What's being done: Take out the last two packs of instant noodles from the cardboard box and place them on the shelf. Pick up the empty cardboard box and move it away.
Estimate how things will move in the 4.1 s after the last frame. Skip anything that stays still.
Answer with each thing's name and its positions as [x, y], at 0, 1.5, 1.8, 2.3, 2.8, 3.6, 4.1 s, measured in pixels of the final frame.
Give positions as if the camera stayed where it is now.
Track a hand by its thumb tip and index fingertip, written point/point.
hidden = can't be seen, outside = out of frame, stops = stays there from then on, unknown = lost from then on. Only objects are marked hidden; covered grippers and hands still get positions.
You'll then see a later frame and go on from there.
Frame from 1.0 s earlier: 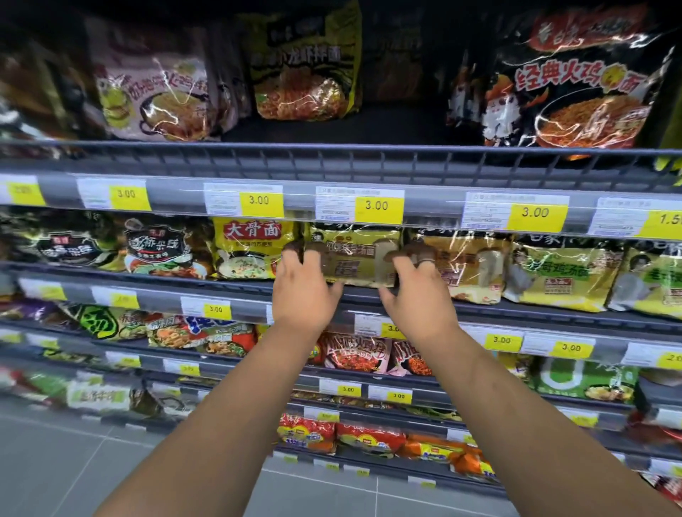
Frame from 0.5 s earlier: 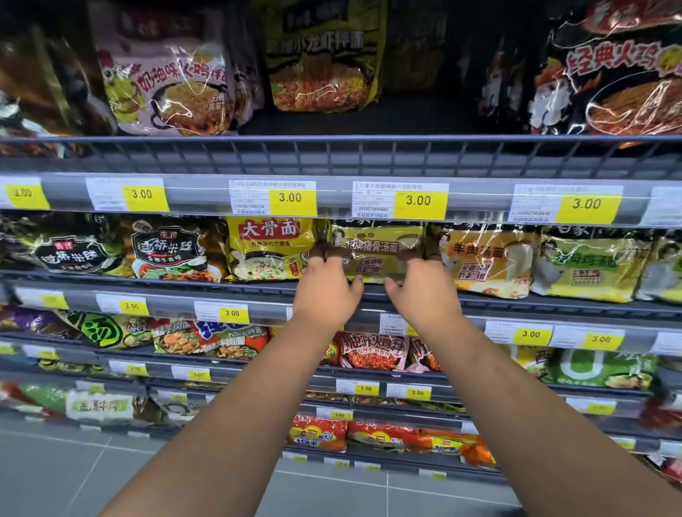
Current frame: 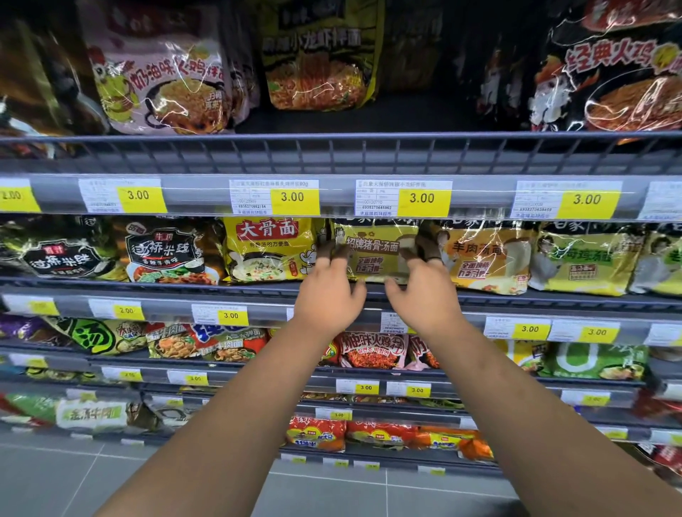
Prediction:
left hand: [362, 278]/[346, 262] [268, 269]/[250, 261] [300, 269]/[283, 253] [489, 277]/[474, 225] outside outside outside
right hand: [387, 276]/[401, 275] [290, 276]/[309, 270] [317, 275]/[331, 244] [495, 291]/[503, 230] unknown

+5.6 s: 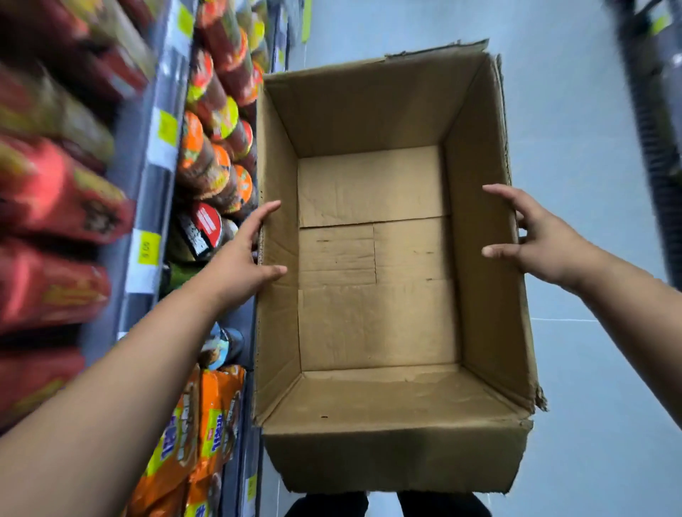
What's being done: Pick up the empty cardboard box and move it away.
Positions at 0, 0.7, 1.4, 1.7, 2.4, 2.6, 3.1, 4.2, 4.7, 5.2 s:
open brown cardboard box: [388, 275] hidden hidden hidden hidden hidden hidden hidden hidden outside

